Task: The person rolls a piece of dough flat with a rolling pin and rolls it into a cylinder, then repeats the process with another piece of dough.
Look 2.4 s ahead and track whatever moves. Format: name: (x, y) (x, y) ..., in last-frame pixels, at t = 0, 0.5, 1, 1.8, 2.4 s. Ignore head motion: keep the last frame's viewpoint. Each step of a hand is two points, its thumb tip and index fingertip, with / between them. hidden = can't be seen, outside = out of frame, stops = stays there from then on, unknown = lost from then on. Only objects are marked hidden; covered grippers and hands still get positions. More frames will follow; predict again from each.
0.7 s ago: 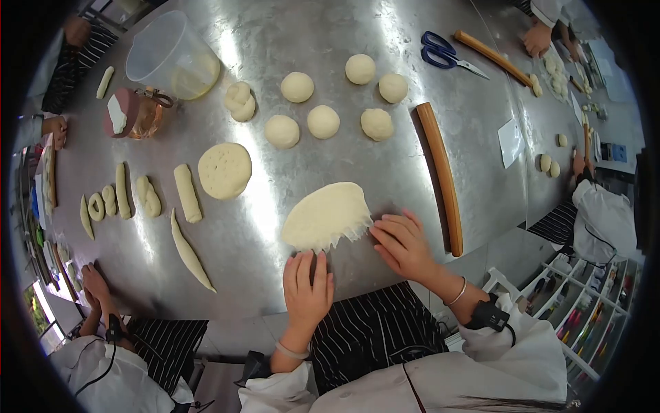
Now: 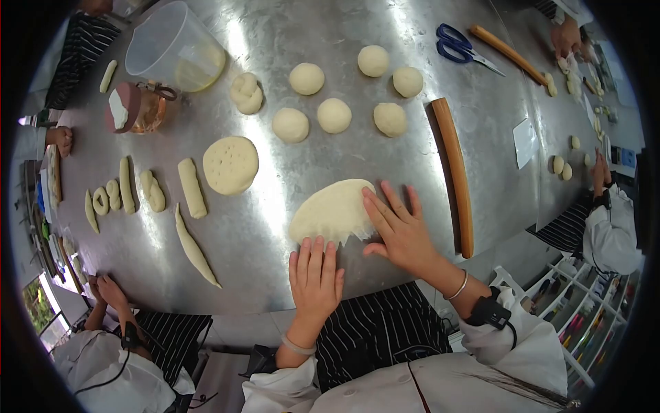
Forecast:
left hand: (337, 269)/(326, 245) (312, 219)/(308, 195) (315, 213)/(318, 202) (325, 259)/(315, 227) (333, 254)/(312, 216)
right hand: (367, 250)/(367, 202) (363, 196)/(355, 177) (349, 198)/(344, 189) (373, 235)/(357, 189) (367, 241)/(350, 193)

